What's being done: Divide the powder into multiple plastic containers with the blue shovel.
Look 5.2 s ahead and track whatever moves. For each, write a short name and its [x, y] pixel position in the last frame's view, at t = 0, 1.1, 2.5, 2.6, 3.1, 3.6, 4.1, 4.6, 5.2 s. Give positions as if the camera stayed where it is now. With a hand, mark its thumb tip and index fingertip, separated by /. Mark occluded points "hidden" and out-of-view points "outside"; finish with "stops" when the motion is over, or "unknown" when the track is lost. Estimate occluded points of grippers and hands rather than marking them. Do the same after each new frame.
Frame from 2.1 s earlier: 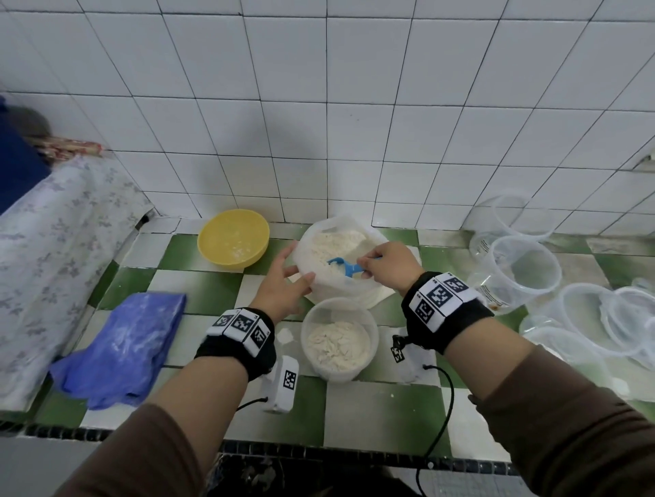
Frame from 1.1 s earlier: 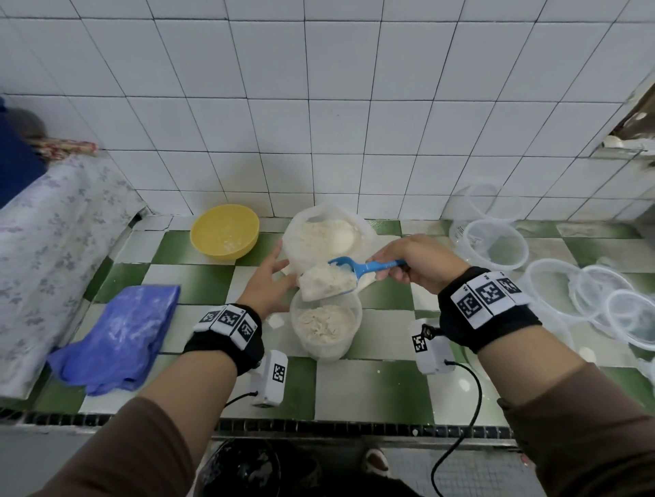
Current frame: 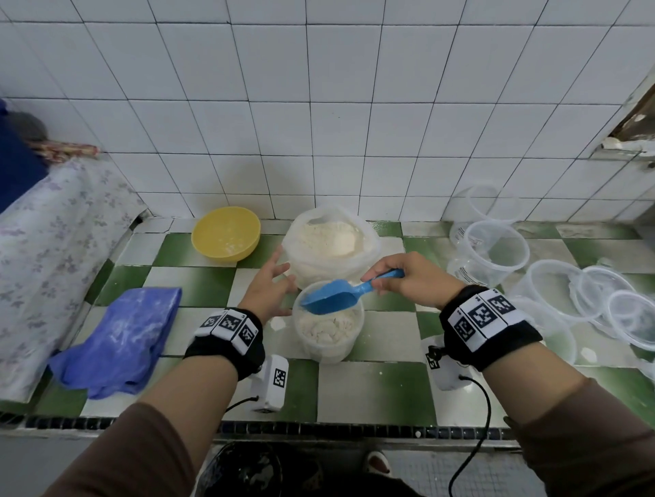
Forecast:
blue plastic scoop: [343, 294] [347, 226] [331, 250] [331, 250] [348, 243] [361, 247] [353, 290] [348, 294] [348, 287]
left hand: [296, 281]/[280, 247] [299, 249]/[282, 235] [298, 256]/[281, 239] [298, 256]/[281, 238] [301, 263]/[280, 238] [300, 270]/[281, 244] [298, 276]/[279, 248] stops
right hand: [374, 286]/[365, 283] [376, 236]/[364, 230] [341, 243]/[340, 250] [342, 244]/[341, 251] [366, 236]/[362, 245] [392, 246]/[383, 247] [380, 284]/[372, 283] [385, 291]/[373, 288] [385, 286]/[373, 282]

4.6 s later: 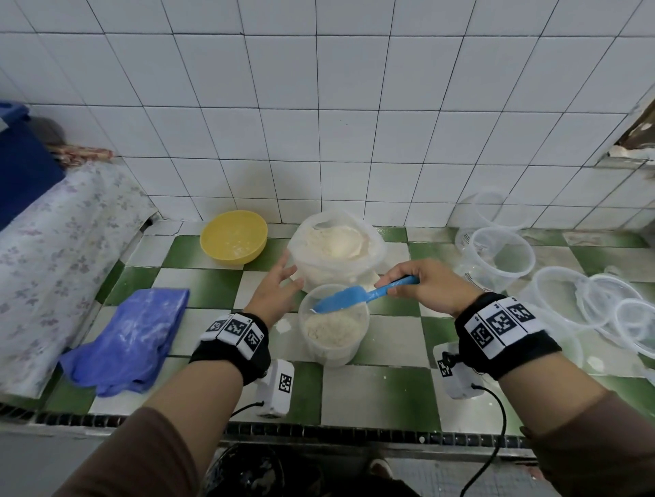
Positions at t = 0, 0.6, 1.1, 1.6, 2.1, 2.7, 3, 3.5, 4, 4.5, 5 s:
blue plastic scoop: [353, 297] [354, 290] [357, 237] [361, 228] [354, 255] [355, 257] [356, 240] [364, 246] [357, 282] [359, 302] [356, 301]
left hand: [303, 280]/[284, 252] [302, 281]/[283, 253] [295, 266]/[281, 249] [305, 251]/[283, 238] [311, 265]/[292, 245] [312, 266]/[292, 246] [311, 265]/[289, 244] [306, 270]/[294, 247] [306, 270]/[295, 249] [308, 273]/[294, 252] [308, 277]/[292, 256]
right hand: [390, 295]/[378, 291] [390, 290]/[378, 286] [395, 239]/[385, 239] [387, 234]/[376, 227] [375, 241]/[373, 252] [369, 247]/[370, 257] [380, 232]/[376, 240] [400, 242]/[391, 246] [391, 274]/[380, 277] [395, 288]/[384, 288] [395, 289]/[384, 288]

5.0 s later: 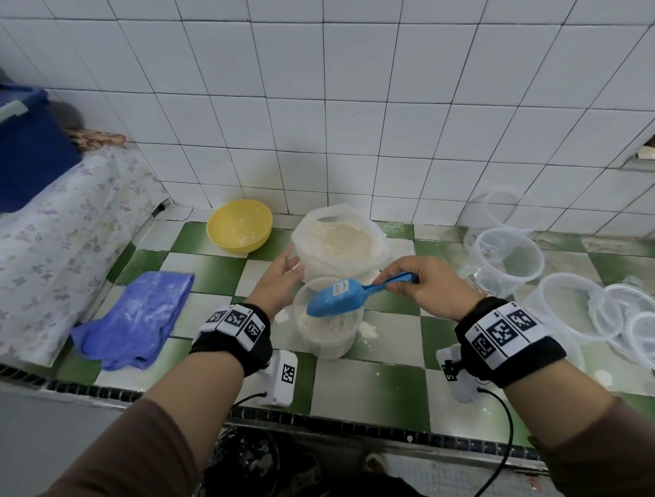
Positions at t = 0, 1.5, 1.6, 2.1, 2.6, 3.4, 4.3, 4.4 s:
blue plastic scoop: [348, 296] [346, 307] [345, 312] [336, 297] [336, 299] [355, 222] [354, 255] [354, 254]
left hand: [304, 269]/[290, 247] [298, 263]/[284, 245] [298, 263]/[283, 244] [296, 264]/[283, 245] [297, 263]/[283, 244] [297, 254]/[284, 241] [304, 265]/[287, 252] [298, 271]/[293, 265]
right hand: [389, 287]/[377, 285] [367, 273]/[356, 286] [365, 280]/[357, 293] [359, 272]/[347, 281] [357, 283]/[347, 286] [384, 206]/[377, 214] [373, 256]/[385, 240] [387, 265]/[402, 251]

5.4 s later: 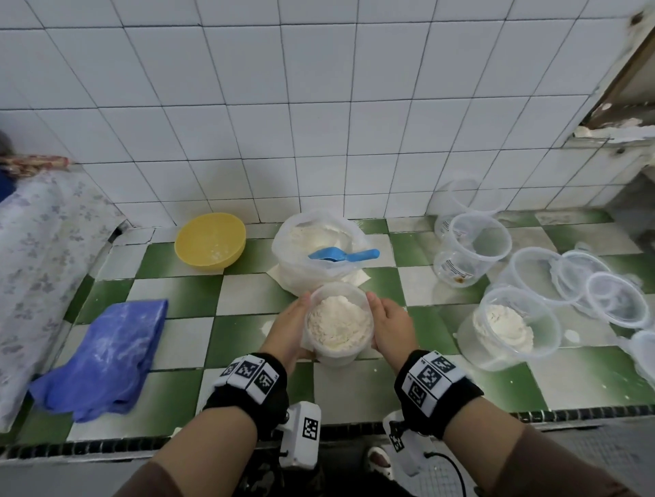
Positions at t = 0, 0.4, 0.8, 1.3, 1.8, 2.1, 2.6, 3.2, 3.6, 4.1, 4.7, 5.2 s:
clear plastic container with powder: [339, 324] [416, 323] [502, 335] [605, 374] [599, 386] [592, 371] [603, 363] stops
clear plastic container: [534, 280] [534, 280] [534, 280] [534, 280] [534, 280] [534, 280] [534, 280] [534, 280] [537, 279] [547, 271] [518, 239] [393, 321]
left hand: [314, 291]/[327, 299] [396, 281]/[402, 288] [503, 272]/[509, 287] [618, 312]/[623, 324] [611, 349]/[605, 339] [612, 350]/[598, 330] [632, 348]/[586, 316] [492, 290]/[492, 281] [493, 317]/[489, 294] [496, 316]/[490, 291] [443, 226]/[452, 220] [362, 272]/[379, 275]
right hand: [369, 294]/[364, 318] [459, 290]/[444, 307] [581, 295]/[549, 311] outside outside outside outside [572, 291]/[574, 300] [565, 299]/[574, 299] [579, 284]/[592, 274] [591, 231]/[579, 213] [432, 272]/[421, 289]

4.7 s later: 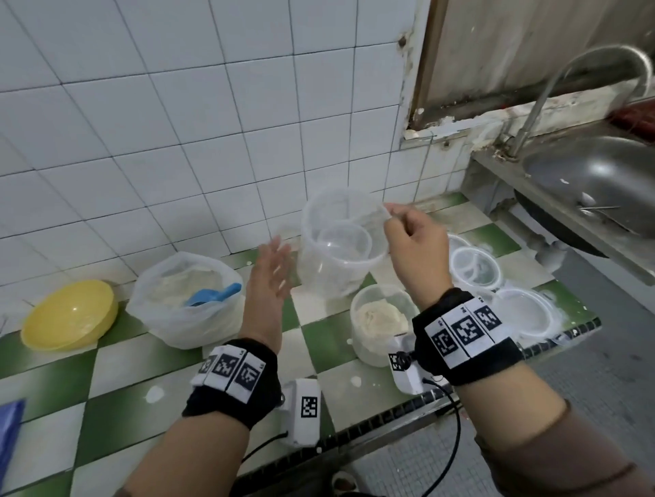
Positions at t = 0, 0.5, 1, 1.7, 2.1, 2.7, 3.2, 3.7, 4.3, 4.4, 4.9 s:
clear plastic container: [341, 244] [255, 353] [210, 375] [198, 382] stops
left hand: [264, 250]/[285, 240] [206, 314]/[232, 310] [172, 361]/[186, 352] [155, 367]/[173, 358] [93, 322]/[114, 310] [139, 287]/[142, 268] [116, 301]/[102, 275] [112, 296]/[118, 284] [144, 281]/[155, 285] [139, 287]/[150, 281] [130, 308]/[125, 289]
right hand: [388, 224]/[377, 210] [280, 294]/[270, 313] [236, 341]/[219, 334] [218, 340]/[214, 333] [232, 261]/[213, 264] [222, 271]/[217, 270] [234, 261]/[236, 237] [235, 253]/[223, 238] [216, 253]/[212, 273] [225, 255]/[216, 265] [238, 254]/[237, 255]

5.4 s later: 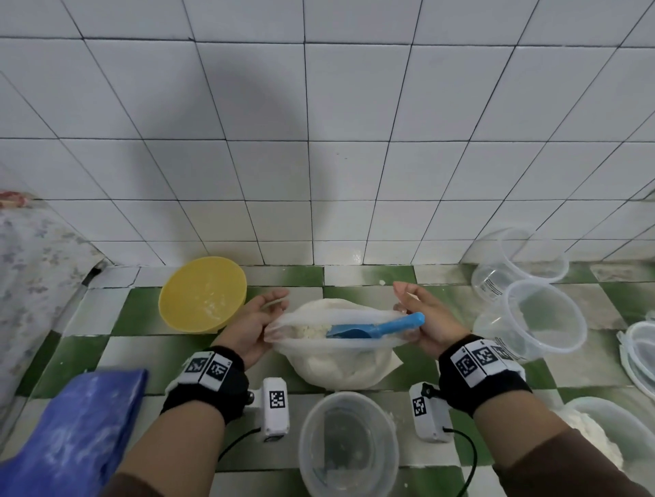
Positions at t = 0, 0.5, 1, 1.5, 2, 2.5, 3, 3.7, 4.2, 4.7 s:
blue plastic scoop: [370, 329] [370, 329] [370, 327] [361, 324] [376, 333] [355, 338] [355, 335] [363, 332] [386, 354] [369, 416]
left hand: [281, 313]/[288, 294] [295, 325]/[298, 306] [301, 331]/[276, 300] [295, 337]/[291, 313] [291, 358]/[299, 326] [294, 358]/[298, 321] [292, 350]/[293, 328] [299, 371]/[301, 338] [303, 371]/[303, 340] [300, 367]/[298, 337]
right hand: [395, 289]/[392, 292] [393, 318]/[386, 281] [391, 305]/[396, 307] [386, 324]/[369, 317] [406, 333]/[389, 328] [378, 342]/[374, 344] [377, 338]/[378, 344] [389, 334]/[386, 339] [430, 353]/[417, 357] [408, 407]/[397, 413]

